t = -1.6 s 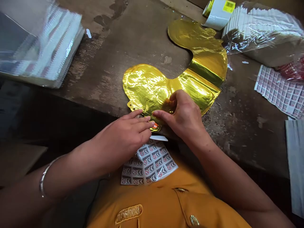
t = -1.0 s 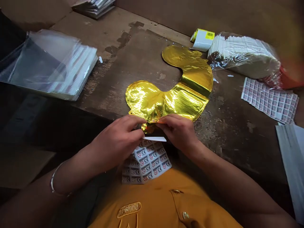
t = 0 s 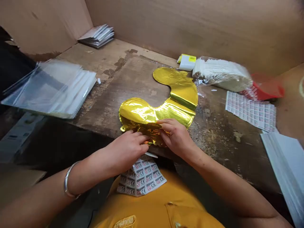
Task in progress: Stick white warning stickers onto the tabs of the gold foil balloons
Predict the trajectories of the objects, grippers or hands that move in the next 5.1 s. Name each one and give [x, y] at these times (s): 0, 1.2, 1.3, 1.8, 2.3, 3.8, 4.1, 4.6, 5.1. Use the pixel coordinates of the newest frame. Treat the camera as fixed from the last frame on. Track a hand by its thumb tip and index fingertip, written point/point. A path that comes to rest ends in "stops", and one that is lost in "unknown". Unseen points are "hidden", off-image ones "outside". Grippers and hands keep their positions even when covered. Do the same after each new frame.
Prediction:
warning sticker sheet: [142, 177] [147, 173] [146, 172] [138, 163] [133, 169] hidden [141, 156] stops
gold foil balloon: [159, 114] [178, 83] stops
left hand: [141, 151]/[142, 153] [144, 156]/[143, 153] [143, 158]/[141, 155] [138, 152]/[139, 151] [140, 156]/[138, 156] [133, 154]/[138, 152] stops
right hand: [160, 130]/[155, 132] [154, 154]/[154, 157] [157, 150]/[156, 153] [154, 149]/[152, 147] [147, 154]/[144, 153] [147, 133]/[147, 136] [145, 134]/[146, 138] [142, 136]/[146, 137] [148, 150]/[139, 145]

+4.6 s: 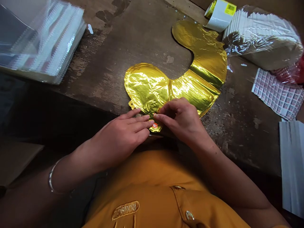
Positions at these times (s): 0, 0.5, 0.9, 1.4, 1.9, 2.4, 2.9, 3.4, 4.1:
warning sticker sheet: [155, 138] [155, 139] [164, 140] [159, 142] [159, 144] [172, 147] [162, 150] [153, 152] [148, 154]
gold foil balloon: [178, 89] [178, 89] [176, 89] [175, 89] [191, 68] [206, 48] stops
left hand: [146, 134]/[153, 132] [146, 135]/[149, 136] [149, 134]/[150, 135] [156, 134]/[150, 137] [155, 133]/[151, 138] [161, 136]/[160, 137] [159, 139]/[154, 135] [156, 135]/[153, 135] [153, 131]/[150, 137]
right hand: [155, 115]/[160, 115] [163, 131]/[152, 124] [166, 103]/[174, 116] [177, 111]/[169, 105] unknown

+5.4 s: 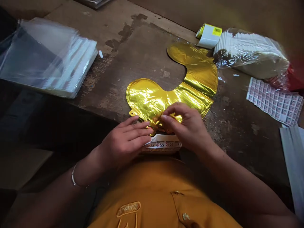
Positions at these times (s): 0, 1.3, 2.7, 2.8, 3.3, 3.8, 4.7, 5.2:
warning sticker sheet: [162, 144] [158, 145] [157, 145] [158, 146] [155, 148] [157, 147] [161, 148] [159, 151]
gold foil balloon: [171, 98] [171, 98] [174, 99] [173, 98] [171, 97] [199, 57] [196, 62] [196, 62]
left hand: [147, 144]/[151, 142] [149, 143]/[152, 140] [144, 138]/[147, 136] [149, 139]/[151, 138] [155, 138]/[151, 139] [153, 136]/[154, 138] [153, 140]/[152, 139] [153, 143]/[156, 140]
right hand: [166, 115]/[167, 117] [152, 120]/[159, 119] [156, 116]/[164, 125] [159, 108]/[165, 121] [164, 125]/[158, 118] [228, 32]/[222, 42] [171, 142]/[173, 147] [159, 137]/[157, 132]

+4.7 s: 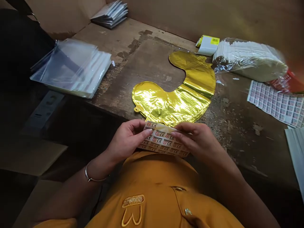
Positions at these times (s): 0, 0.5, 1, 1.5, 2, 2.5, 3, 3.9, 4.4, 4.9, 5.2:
warning sticker sheet: [162, 139] [160, 141] [159, 141] [154, 142] [159, 140] [160, 148] [158, 144] [157, 144] [158, 144] [159, 145] [161, 145]
left hand: [156, 131]/[155, 131] [155, 135]/[158, 133] [156, 134]/[158, 133] [156, 131]/[155, 133] [150, 132]/[152, 132] [147, 138]/[150, 139] [147, 136]/[151, 136] [148, 136]/[150, 136] [148, 135]/[150, 136] [145, 137]/[149, 136] [145, 135]/[147, 135]
right hand: [171, 134]/[174, 140] [160, 129]/[159, 125] [161, 129]/[159, 131] [158, 133]/[154, 131] [160, 126]/[158, 128] [159, 110]/[160, 113] [157, 114]/[158, 117] [156, 115]/[157, 118] [162, 107]/[165, 105] [157, 124]/[154, 120] [158, 111]/[165, 119]

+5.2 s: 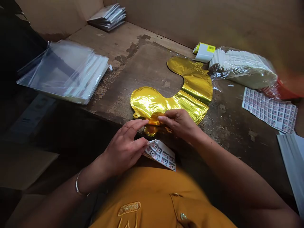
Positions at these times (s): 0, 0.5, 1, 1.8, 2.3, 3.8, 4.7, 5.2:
warning sticker sheet: [161, 155] [162, 154] [164, 154] [162, 153] [184, 153] [196, 161] [182, 174] [174, 164]
gold foil balloon: [170, 105] [172, 105] [172, 86] [193, 75] stops
left hand: [144, 144]/[146, 144] [155, 142]/[150, 142] [152, 141]/[151, 144] [149, 143]/[154, 141] [167, 145]/[160, 147] [176, 159]/[170, 148] [171, 157]/[164, 155] [154, 144]/[145, 150]
right hand: [157, 119]/[164, 126] [162, 123]/[159, 112] [188, 84]/[186, 85] [217, 97]/[208, 92] [243, 153]/[227, 145] [223, 173]/[227, 162] [211, 162]/[207, 160] [202, 155]/[197, 161]

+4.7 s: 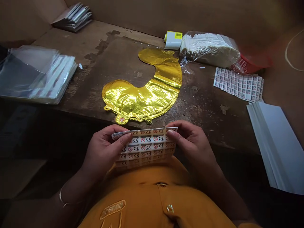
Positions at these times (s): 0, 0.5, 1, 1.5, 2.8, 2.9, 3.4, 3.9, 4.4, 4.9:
warning sticker sheet: [145, 147] [142, 142] [138, 145] [124, 152] [123, 152] [123, 152] [120, 151] [100, 131] [89, 128] [88, 128]
left hand: [134, 135]/[130, 135] [121, 128]/[117, 135] [140, 135]/[139, 138] [138, 134]/[136, 140] [137, 133]/[135, 138] [137, 133]/[135, 138] [131, 133]/[131, 137] [121, 132]/[123, 136] [118, 129]/[121, 134] [118, 130]/[122, 134]
right hand: [169, 133]/[167, 132] [165, 130]/[164, 137] [147, 134]/[146, 134] [144, 131]/[142, 124] [142, 130]/[138, 126] [143, 132]/[138, 129] [142, 129]/[140, 129] [137, 101]/[138, 103] [127, 110]/[127, 113] [127, 110]/[127, 113]

